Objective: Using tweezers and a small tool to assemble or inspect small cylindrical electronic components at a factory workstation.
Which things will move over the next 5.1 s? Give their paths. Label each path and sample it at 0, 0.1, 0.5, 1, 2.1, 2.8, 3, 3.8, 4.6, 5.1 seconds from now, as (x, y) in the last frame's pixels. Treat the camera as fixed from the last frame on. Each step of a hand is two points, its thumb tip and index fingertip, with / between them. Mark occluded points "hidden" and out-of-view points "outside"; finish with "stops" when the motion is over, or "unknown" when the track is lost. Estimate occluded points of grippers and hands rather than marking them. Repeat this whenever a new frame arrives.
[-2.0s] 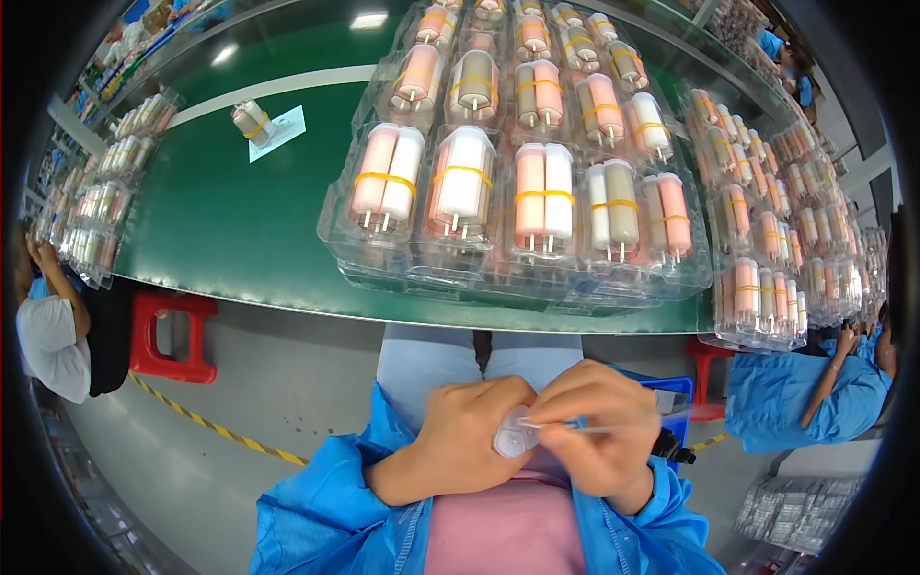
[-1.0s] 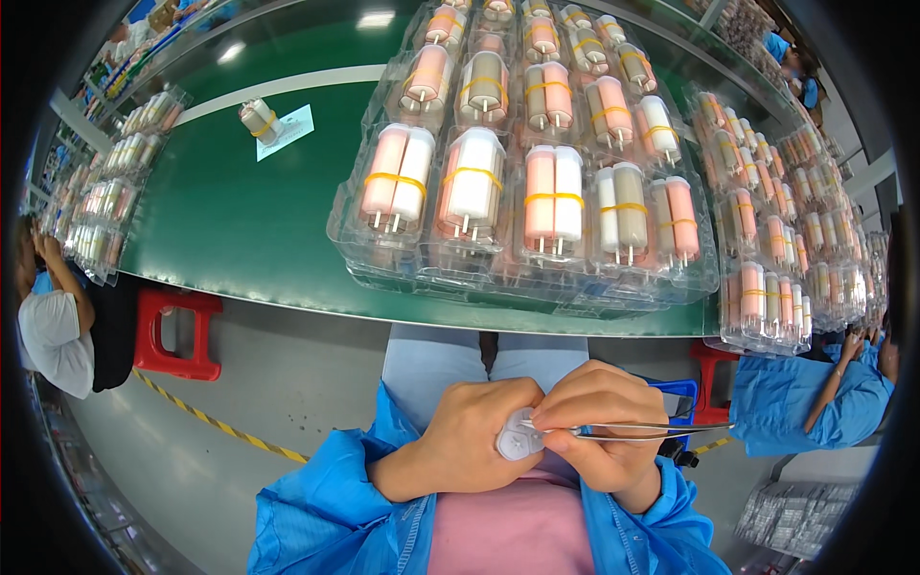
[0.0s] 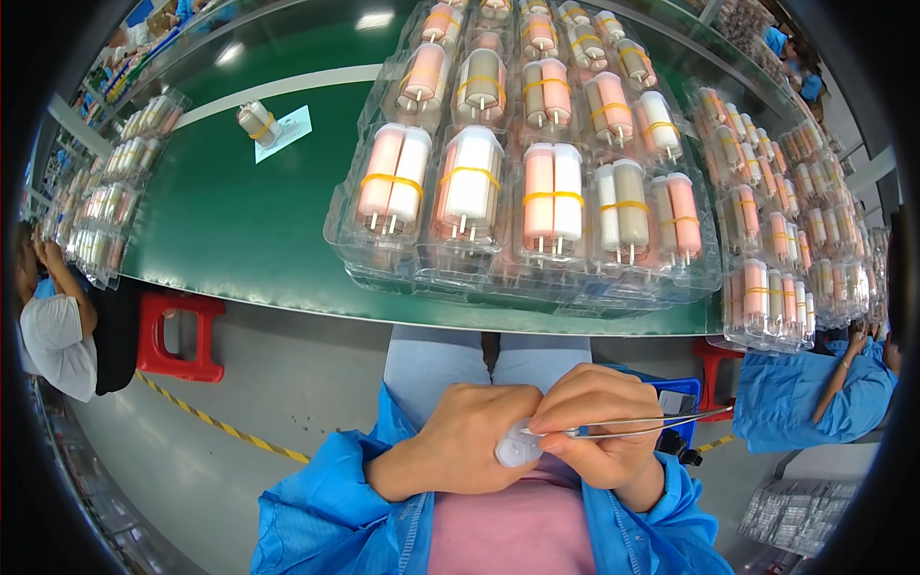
metal tweezers with white tips: (630, 425) (626, 428) (629, 426) (624, 431) (622, 438) (622, 433) (622, 432) (621, 444) (621, 452) (623, 432)

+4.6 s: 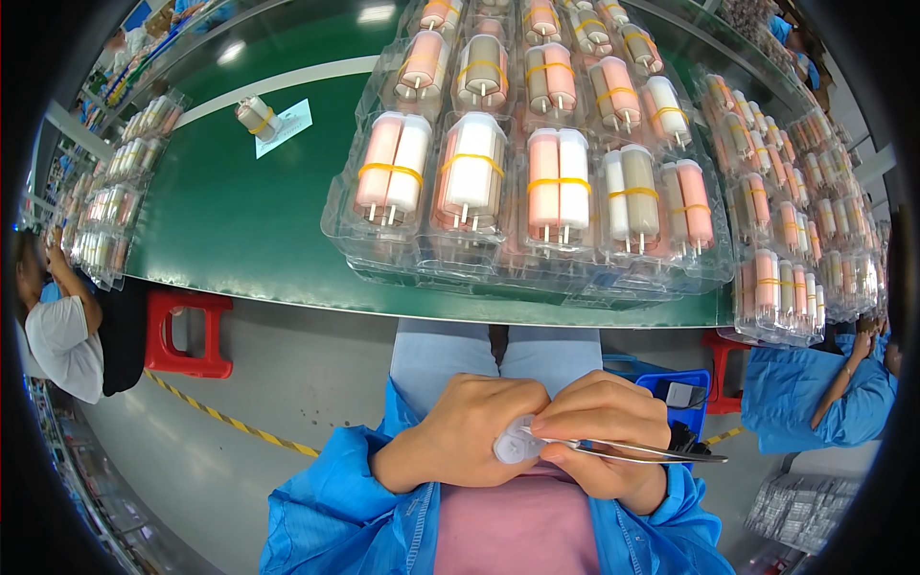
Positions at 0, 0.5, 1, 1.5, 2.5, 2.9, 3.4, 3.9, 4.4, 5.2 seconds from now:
metal tweezers with white tips: (628, 450) (631, 429) (629, 438) (628, 445) (627, 436) (626, 439) (627, 442) (623, 454) (619, 464) (619, 463)
right hand: (534, 451)/(541, 424) (540, 438)/(547, 418) (539, 442)/(547, 423) (536, 445)/(543, 425) (552, 442)/(548, 423) (550, 443)/(551, 427) (553, 453)/(559, 426) (540, 457)/(548, 430) stops

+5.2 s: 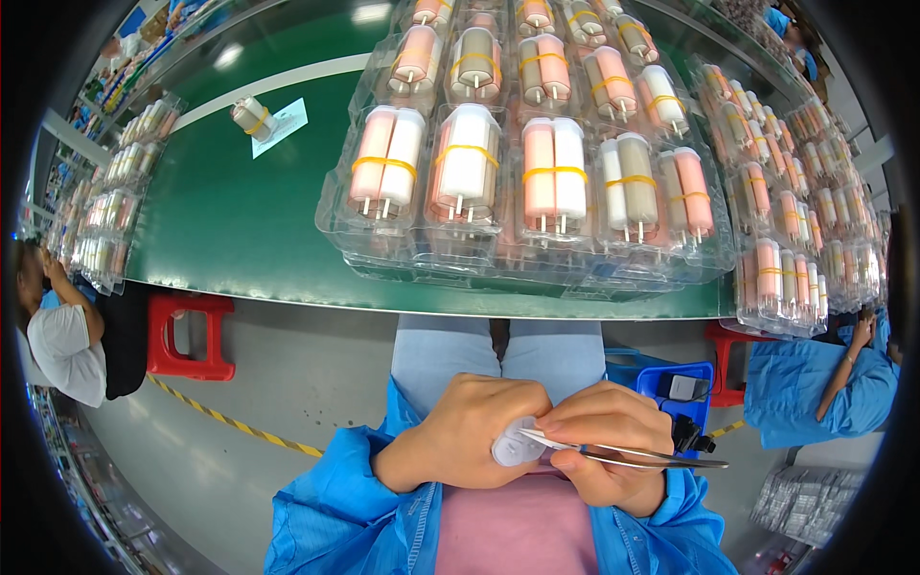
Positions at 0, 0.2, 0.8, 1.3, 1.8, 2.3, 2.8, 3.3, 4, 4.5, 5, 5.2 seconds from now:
bundle of cylindrical components with white end caps: (517, 441) (524, 437) (520, 442) (519, 438) (509, 442) (511, 443) (513, 440) (514, 442) (519, 456) (506, 473) (517, 488) (521, 489)
metal tweezers with white tips: (624, 456) (623, 455) (633, 442) (628, 445) (634, 444) (626, 459) (619, 460) (629, 412) (632, 433) (634, 488) stops
left hand: (546, 448)/(539, 423) (548, 435)/(541, 413) (545, 447)/(542, 425) (543, 441)/(538, 422) (538, 453)/(532, 434) (547, 459)/(532, 434) (547, 446)/(535, 421) (536, 447)/(535, 425) (534, 458)/(534, 443) (534, 504)/(548, 486) (535, 512)/(548, 491) (537, 512)/(553, 490)
right hand: (538, 453)/(550, 425) (536, 444)/(547, 420) (549, 445)/(560, 424) (545, 442)/(554, 423) (550, 450)/(559, 430) (536, 452)/(549, 430) (529, 449)/(544, 424) (553, 435)/(551, 421) (550, 450)/(551, 440) (552, 498)/(554, 484) (566, 504)/(564, 485) (563, 500)/(562, 488)

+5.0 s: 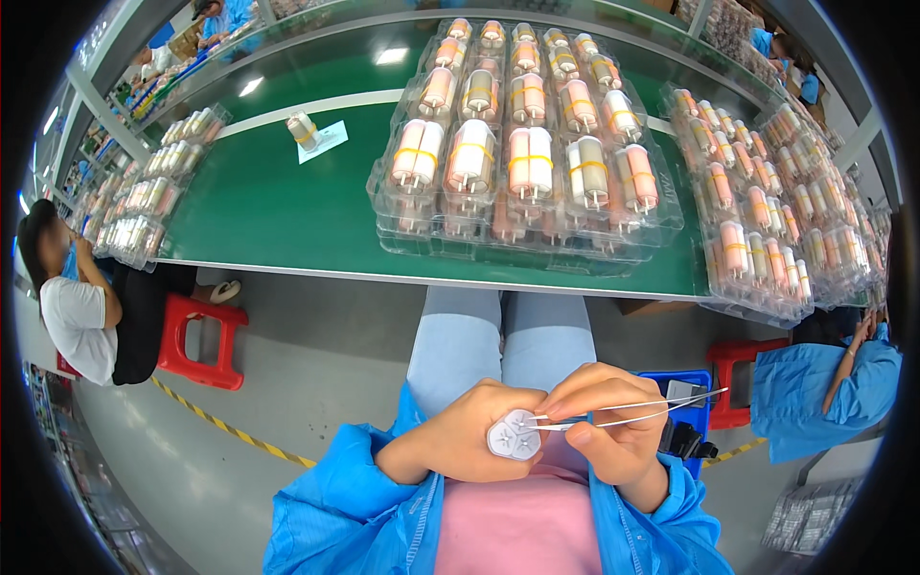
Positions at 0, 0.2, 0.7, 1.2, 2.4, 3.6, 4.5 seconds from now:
bundle of cylindrical components with white end caps: (513, 436) (517, 438) (519, 448) (511, 416) (523, 393) stops
metal tweezers with white tips: (627, 413) (625, 415) (627, 419) (609, 381) (606, 325) (605, 343) (605, 336)
left hand: (531, 463)/(542, 438) (533, 463)/(547, 439) (532, 466)/(547, 445) (527, 438)/(540, 413) (535, 402)/(542, 377) (533, 405)/(534, 380) (533, 404)/(529, 378)
right hand: (557, 434)/(553, 410) (554, 432)/(552, 413) (554, 440)/(553, 423) (545, 405)/(539, 384) (547, 359)/(546, 344) (542, 367)/(539, 349) (553, 363)/(548, 343)

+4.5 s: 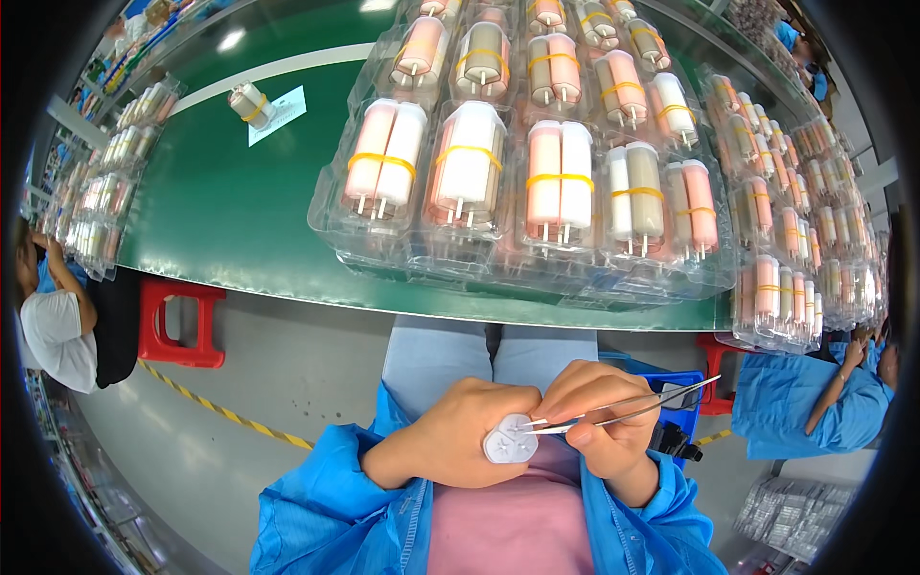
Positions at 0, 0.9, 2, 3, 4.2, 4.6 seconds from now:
right hand: (556, 436)/(553, 411) (557, 426)/(556, 407) (548, 426)/(549, 410) (544, 429)/(546, 409) stops

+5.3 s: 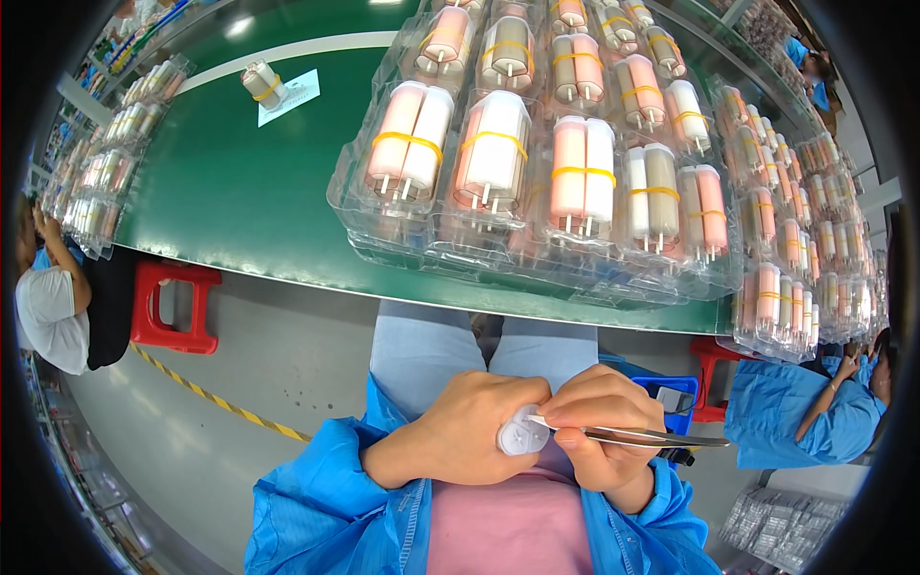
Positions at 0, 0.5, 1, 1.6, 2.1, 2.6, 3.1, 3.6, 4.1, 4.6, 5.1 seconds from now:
metal tweezers with white tips: (630, 437) (632, 431) (633, 443) (632, 429) (634, 430) (633, 431) (626, 386) (636, 409) (614, 462) (613, 463) (616, 454)
left hand: (536, 443)/(542, 417) (533, 458)/(540, 428) (534, 460)/(541, 431) (537, 447)/(540, 423) (532, 461)/(540, 433) (532, 462)/(542, 431) (533, 454)/(541, 430) (545, 417)/(539, 407) (549, 416)/(533, 402) stops
right hand: (543, 431)/(555, 414) (554, 439)/(560, 417) (546, 443)/(557, 422) (546, 436)/(546, 426) (555, 441)/(558, 420) (548, 441)/(554, 423) (569, 406)/(555, 406) (593, 410)/(574, 399) (534, 444)/(554, 422) (535, 435)/(549, 420) (539, 433)/(557, 415)

